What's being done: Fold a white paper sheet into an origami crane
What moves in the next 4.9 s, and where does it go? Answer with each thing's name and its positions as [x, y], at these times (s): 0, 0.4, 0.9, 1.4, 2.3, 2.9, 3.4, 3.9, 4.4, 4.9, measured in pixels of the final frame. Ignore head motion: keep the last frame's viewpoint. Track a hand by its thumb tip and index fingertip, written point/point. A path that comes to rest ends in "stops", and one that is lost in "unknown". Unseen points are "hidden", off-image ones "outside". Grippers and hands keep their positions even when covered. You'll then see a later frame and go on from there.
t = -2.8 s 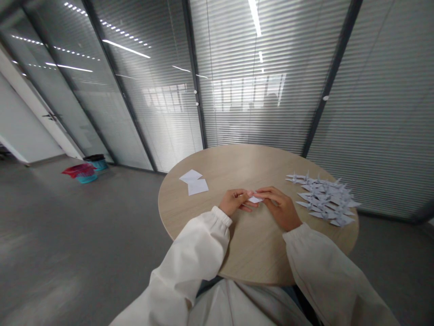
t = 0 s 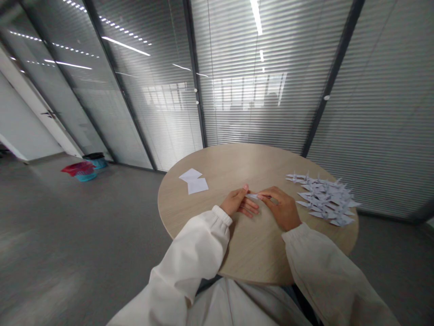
left hand: [249, 185]/[257, 197] [254, 193]/[254, 192] [253, 196]/[253, 194] [254, 196]/[255, 196] [258, 202]/[258, 197] [257, 198]/[255, 195] stops
right hand: [261, 197]/[257, 197] [259, 199]/[254, 197] [258, 200]/[257, 200] [258, 200]/[256, 200] [259, 198]/[266, 193] [259, 197]/[263, 189] [258, 198]/[263, 192] [257, 200]/[262, 189] [257, 202]/[262, 192] [258, 196]/[258, 194]

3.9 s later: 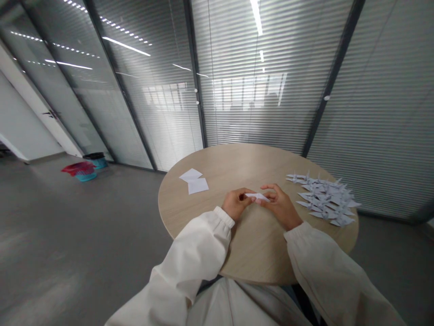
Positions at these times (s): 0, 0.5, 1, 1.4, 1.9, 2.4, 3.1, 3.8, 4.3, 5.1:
left hand: [256, 199]/[256, 195] [258, 200]/[258, 195] [256, 198]/[256, 196] [257, 199]/[256, 198] [256, 197]/[255, 198] [255, 194]/[254, 199] [255, 195]/[255, 193] [255, 195]/[257, 194] [255, 196]/[257, 197] [251, 191]/[254, 191]
right hand: [258, 200]/[262, 189] [258, 202]/[263, 193] [259, 197]/[258, 194] [260, 197]/[257, 196] [262, 199]/[255, 196] [261, 199]/[254, 198] [260, 196]/[255, 192] [261, 196]/[257, 194] [262, 196]/[258, 195] [264, 193]/[261, 192]

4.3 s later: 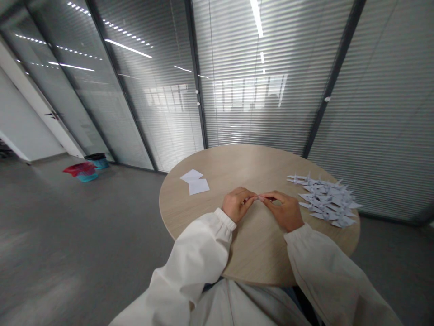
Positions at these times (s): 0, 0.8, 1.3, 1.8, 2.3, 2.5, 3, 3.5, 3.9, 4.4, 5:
left hand: [257, 199]/[259, 199] [253, 194]/[255, 193] [256, 195]/[255, 197] [256, 195]/[254, 198] [256, 194]/[254, 197] [256, 194]/[255, 198] [256, 195]/[255, 198] [258, 199]/[257, 202] [257, 194]/[257, 199] [256, 194]/[253, 197] [259, 199]/[254, 187]

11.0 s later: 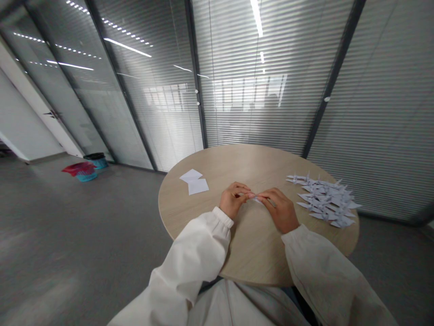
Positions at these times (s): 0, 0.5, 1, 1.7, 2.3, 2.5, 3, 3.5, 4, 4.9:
left hand: [255, 195]/[254, 196] [258, 199]/[255, 197] [254, 195]/[252, 197] [259, 199]/[254, 190] [259, 200]/[251, 187] [258, 200]/[248, 188] [257, 201]/[256, 197] [262, 202]/[256, 198] [259, 197]/[254, 197] [256, 200]/[254, 191]

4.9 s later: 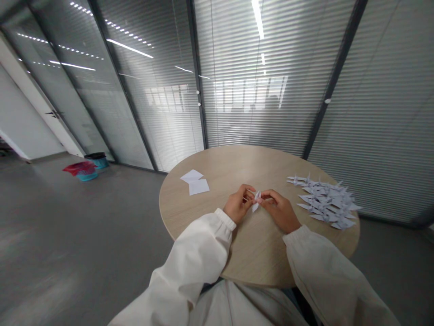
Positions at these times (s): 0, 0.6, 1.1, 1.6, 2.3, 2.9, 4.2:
left hand: [257, 201]/[255, 193] [261, 205]/[257, 189] [260, 204]/[256, 191] [259, 205]/[257, 191] [259, 206]/[256, 190] [261, 210]/[258, 192] [263, 205]/[260, 198]

